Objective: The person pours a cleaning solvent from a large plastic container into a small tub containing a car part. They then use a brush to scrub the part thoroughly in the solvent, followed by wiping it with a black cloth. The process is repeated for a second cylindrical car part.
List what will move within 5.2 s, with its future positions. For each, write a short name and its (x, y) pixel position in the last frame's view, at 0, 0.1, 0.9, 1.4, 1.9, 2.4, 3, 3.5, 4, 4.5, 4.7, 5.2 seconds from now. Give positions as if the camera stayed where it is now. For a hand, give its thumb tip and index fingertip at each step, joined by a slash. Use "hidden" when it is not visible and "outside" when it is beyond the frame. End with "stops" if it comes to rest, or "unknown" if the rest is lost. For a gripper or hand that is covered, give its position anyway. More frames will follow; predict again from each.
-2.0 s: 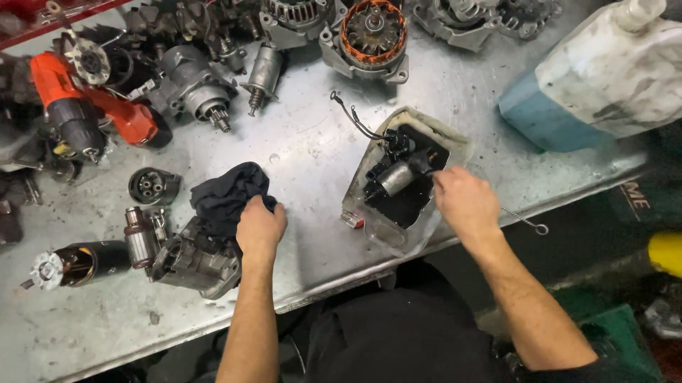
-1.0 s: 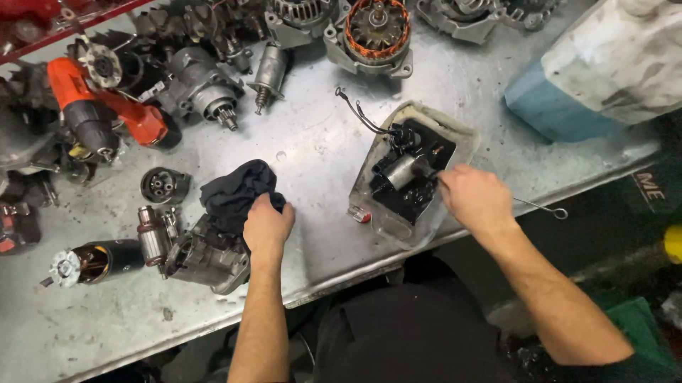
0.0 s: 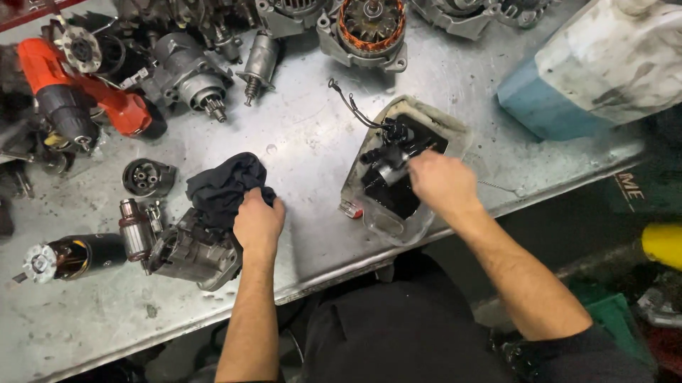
black-bristled brush with twisted wire handle: (443, 176) (454, 189) (447, 196) (467, 187) (472, 183) (438, 203) (440, 202) (483, 161) (485, 153) (492, 150) (485, 161) (486, 162)
right hand: (412, 180)/(416, 181) (421, 174)/(426, 176) (423, 183)/(429, 184) (431, 174)/(433, 172) (432, 173)/(435, 171) (419, 188)/(415, 188) (417, 192)/(416, 188) (447, 158)/(449, 156) (453, 153)/(456, 152) (452, 161)/(456, 159) (450, 169)/(454, 167) (452, 174)/(456, 173)

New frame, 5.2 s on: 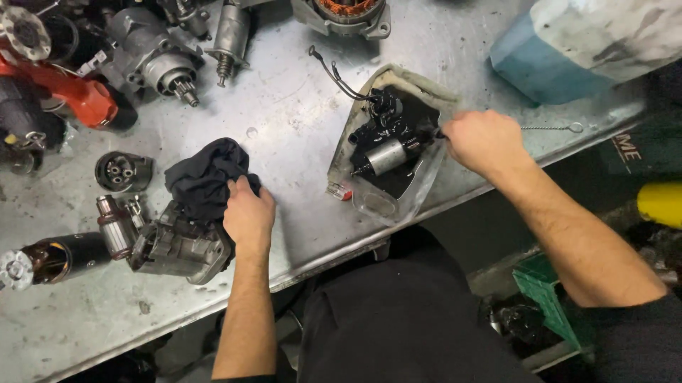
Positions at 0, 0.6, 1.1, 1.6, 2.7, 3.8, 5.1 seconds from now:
black-bristled brush with twisted wire handle: (486, 132) (476, 117) (491, 119) (485, 126) (460, 151) (454, 150) (594, 181)
left hand: (265, 189)/(243, 180) (266, 188)/(244, 177) (264, 188)/(244, 181) (264, 189)/(246, 181) (369, 134)/(363, 120) (354, 167)/(347, 153) (441, 124)/(439, 123)
right hand: (450, 147)/(454, 145) (443, 127)/(444, 128) (458, 136)/(458, 137) (454, 138)/(452, 140) (426, 164)/(430, 163) (433, 160)/(435, 156) (563, 172)/(567, 161)

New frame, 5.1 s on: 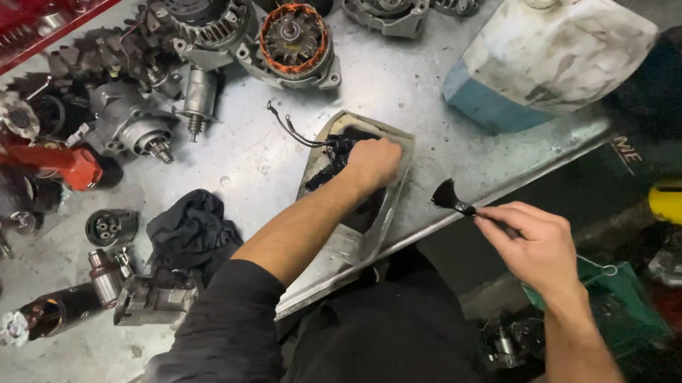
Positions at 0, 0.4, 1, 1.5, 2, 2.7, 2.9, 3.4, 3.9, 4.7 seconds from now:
black-bristled brush with twisted wire handle: (507, 228) (511, 211) (439, 173) (411, 169) (396, 191) (404, 180) (395, 191) (351, 212) (343, 211) (364, 197)
silver cylindrical starter solenoid with black cap: hidden hidden (333, 196) (309, 211) (314, 209) (306, 224) (299, 230) (246, 257) stops
left hand: (388, 165)/(388, 162) (388, 172)/(383, 170) (324, 207)/(317, 194) (297, 229)/(294, 220) (281, 230)/(287, 219) (288, 231)/(289, 230) (288, 235)/(286, 231) (251, 258)/(246, 252) (257, 258)/(253, 251) (263, 257)/(257, 249)
right hand: (479, 220)/(483, 208) (479, 207)/(480, 194) (403, 172)/(403, 164) (373, 178)/(376, 175) (374, 200)/(365, 193) (387, 188)/(389, 189) (364, 200)/(364, 200) (330, 233)/(329, 231) (329, 232)/(332, 230) (350, 216)/(349, 213)

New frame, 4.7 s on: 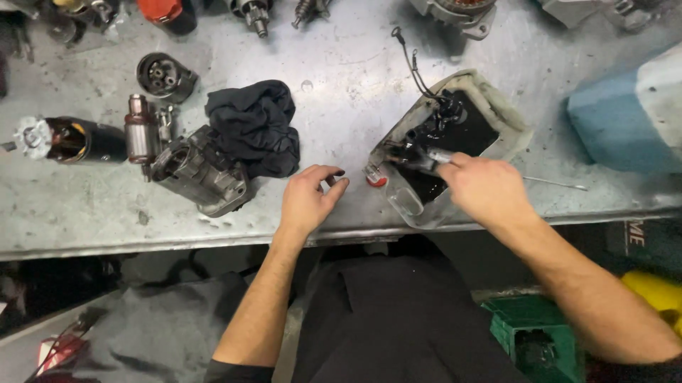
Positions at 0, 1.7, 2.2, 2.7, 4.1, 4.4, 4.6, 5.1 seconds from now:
black-bristled brush with twisted wire handle: (482, 168) hidden (567, 206) (534, 175) (534, 171) (539, 174) (496, 171) (526, 173)
black cloth: (254, 127) (254, 127) (254, 127) (254, 127) (272, 121) stops
left hand: (347, 184)/(342, 174) (193, 160)/(190, 154) (199, 128)/(177, 116) (396, 190)/(390, 173) (306, 142)/(283, 120) (305, 143)/(284, 127) (308, 144)/(286, 133) (311, 145)/(287, 131)

